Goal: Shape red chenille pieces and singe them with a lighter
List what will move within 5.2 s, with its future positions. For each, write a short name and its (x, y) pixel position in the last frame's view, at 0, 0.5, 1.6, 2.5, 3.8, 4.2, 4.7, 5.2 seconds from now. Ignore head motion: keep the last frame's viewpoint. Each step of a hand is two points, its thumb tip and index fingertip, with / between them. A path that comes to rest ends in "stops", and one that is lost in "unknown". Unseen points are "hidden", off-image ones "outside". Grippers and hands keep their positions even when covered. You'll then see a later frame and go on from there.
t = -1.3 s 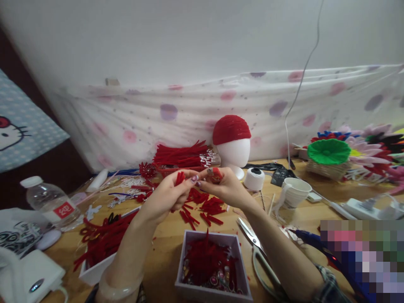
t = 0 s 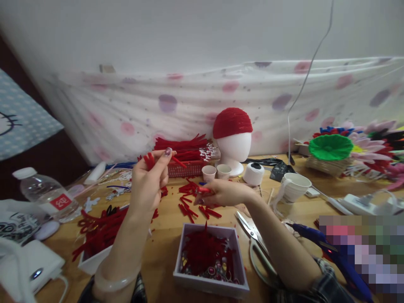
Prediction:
red lighter: (205, 191) (210, 181) (200, 178) (211, 168) (200, 179) (197, 179) (201, 175) (232, 155)
bunch of short red chenille pieces: (150, 161) (150, 160) (151, 164) (150, 164) (153, 166) (152, 166) (153, 166) (179, 179)
left hand: (176, 150)/(172, 155) (175, 150)/(171, 156) (181, 153)/(172, 161) (180, 152)/(175, 157) (188, 157)/(181, 159) (184, 155)/(180, 158) (186, 155)/(180, 159) (201, 200)/(203, 188)
right hand: (202, 203)/(199, 209) (201, 190)/(212, 193) (195, 169)/(202, 186) (205, 156)/(206, 176) (196, 166)/(198, 184) (193, 169)/(195, 189) (199, 163)/(201, 184) (234, 136)/(229, 163)

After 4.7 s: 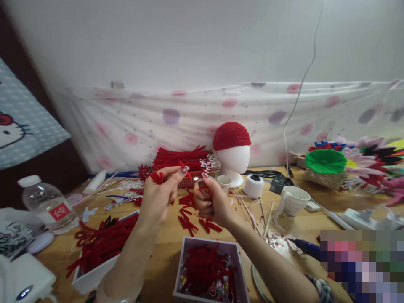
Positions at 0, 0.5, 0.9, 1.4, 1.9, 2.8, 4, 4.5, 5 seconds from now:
red lighter: (203, 188) (232, 169) (216, 182) (215, 178) (218, 180) (214, 190) (197, 192) (207, 185) (223, 177)
bunch of short red chenille pieces: (158, 178) (181, 190) (187, 191) (164, 178) (161, 178) (157, 178) (149, 177) (149, 180) (173, 192)
left hand: (189, 168)/(183, 172) (203, 213)/(205, 200) (207, 208)/(205, 193) (193, 174)/(189, 177) (188, 166)/(190, 171) (192, 169)/(183, 177) (181, 167)/(176, 172) (181, 167)/(179, 167) (205, 194)/(205, 182)
right hand: (201, 176)/(203, 196) (234, 151)/(229, 176) (191, 194)/(197, 195) (198, 178)/(200, 186) (199, 180)/(196, 187) (195, 184)/(196, 194) (195, 184)/(196, 203) (202, 174)/(197, 193) (204, 177)/(207, 185)

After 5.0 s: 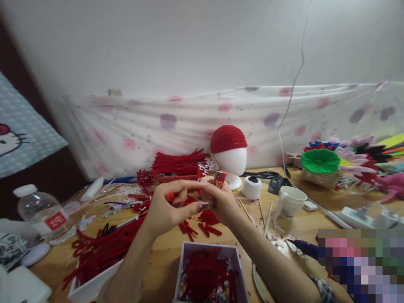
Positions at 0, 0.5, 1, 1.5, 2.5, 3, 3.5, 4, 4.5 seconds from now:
red lighter: (219, 180) (212, 187) (195, 197) (195, 200) (208, 184) (215, 179) (211, 181) (198, 194) (195, 197)
bunch of short red chenille pieces: (170, 196) (165, 185) (152, 181) (153, 182) (186, 201) (177, 185) (161, 181) (155, 182) (153, 181)
left hand: (202, 197)/(202, 185) (199, 190)/(186, 190) (189, 176)/(174, 181) (187, 173)/(172, 182) (206, 219)/(200, 211) (194, 181)/(183, 196) (190, 175)/(183, 177) (185, 173)/(179, 175) (184, 172)/(178, 175)
right hand: (201, 180)/(204, 188) (191, 192)/(194, 197) (192, 186)/(192, 206) (191, 186)/(191, 206) (188, 192)/(193, 194) (193, 184)/(195, 188) (191, 184)/(192, 187) (195, 184)/(196, 200) (192, 186)/(194, 205)

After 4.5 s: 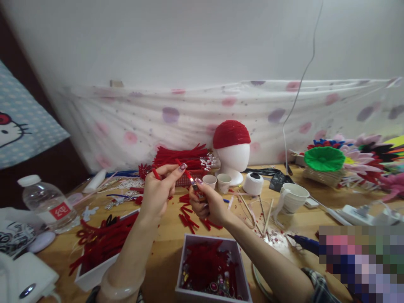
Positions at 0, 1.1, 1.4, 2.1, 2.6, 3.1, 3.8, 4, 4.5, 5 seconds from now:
red lighter: (198, 191) (217, 178) (217, 178) (207, 173) (212, 178) (209, 185) (200, 191) (198, 192) (201, 191) (226, 171)
bunch of short red chenille pieces: (157, 174) (180, 200) (162, 177) (147, 173) (150, 171) (158, 171) (161, 175) (160, 175) (160, 176) (183, 191)
left hand: (188, 166)/(182, 169) (191, 181)/(199, 178) (186, 170)/(188, 167) (181, 164)/(176, 164) (181, 163)/(175, 163) (184, 167)/(175, 166) (191, 172)/(182, 174) (190, 171)/(181, 173) (190, 172)/(181, 173) (206, 212)/(202, 205)
right hand: (196, 180)/(197, 199) (198, 182)/(196, 183) (195, 182)/(197, 184) (209, 167)/(201, 175) (210, 162)/(207, 183) (203, 168)/(208, 188) (196, 185)/(201, 198) (195, 185)/(199, 200) (196, 182)/(201, 197) (225, 154)/(224, 177)

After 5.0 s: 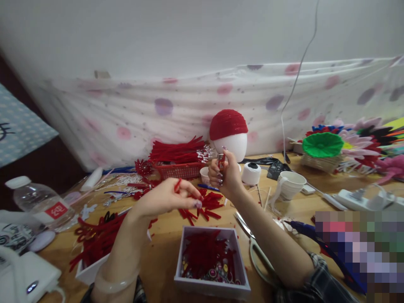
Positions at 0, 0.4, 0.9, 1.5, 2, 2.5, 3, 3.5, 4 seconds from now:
red lighter: (222, 162) (203, 175) (209, 166) (204, 179) (198, 184) (196, 186) (201, 169) (210, 170) (202, 175)
bunch of short red chenille pieces: (178, 185) (186, 188) (188, 172) (179, 165) (183, 167) (182, 168) (196, 168) (192, 167) (181, 169)
left hand: (201, 205)/(197, 198) (201, 202)/(198, 196) (196, 175)/(192, 170) (179, 157)/(176, 157) (180, 158)/(178, 158) (180, 158)/(178, 159) (193, 175)/(204, 176) (189, 169)/(189, 169) (181, 162)/(174, 162)
right hand: (221, 145)/(220, 168) (185, 184)/(189, 187) (193, 171)/(198, 176) (199, 168)/(203, 184) (193, 176)/(198, 191) (191, 175)/(197, 191) (198, 167)/(202, 179) (190, 174)/(194, 183) (186, 175)/(191, 190)

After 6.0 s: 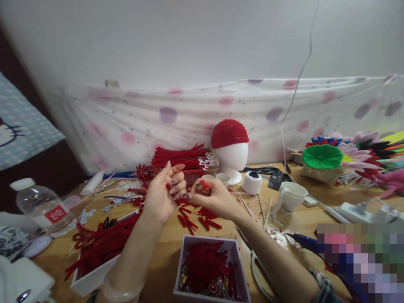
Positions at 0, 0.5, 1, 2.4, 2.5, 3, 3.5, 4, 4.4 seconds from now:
red lighter: (205, 187) (200, 191) (209, 194) (215, 181) (214, 183) (213, 181) (200, 192) (195, 196) (194, 193)
bunch of short red chenille pieces: (170, 185) (171, 190) (184, 176) (182, 173) (181, 176) (182, 176) (175, 176) (176, 178) (178, 178)
left hand: (173, 161)/(183, 169) (161, 160)/(166, 165) (189, 175)/(186, 188) (176, 169)/(172, 167) (192, 180)/(187, 179) (178, 169)/(172, 173) (170, 165)/(164, 169) (172, 167)/(167, 169) (174, 168)/(168, 169)
right hand: (185, 193)/(197, 197) (182, 197)/(187, 202) (193, 187)/(195, 191) (192, 183)/(194, 189) (191, 184)/(194, 190) (189, 183)/(191, 189) (195, 179)/(200, 201) (190, 188)/(197, 206) (190, 187)/(196, 206)

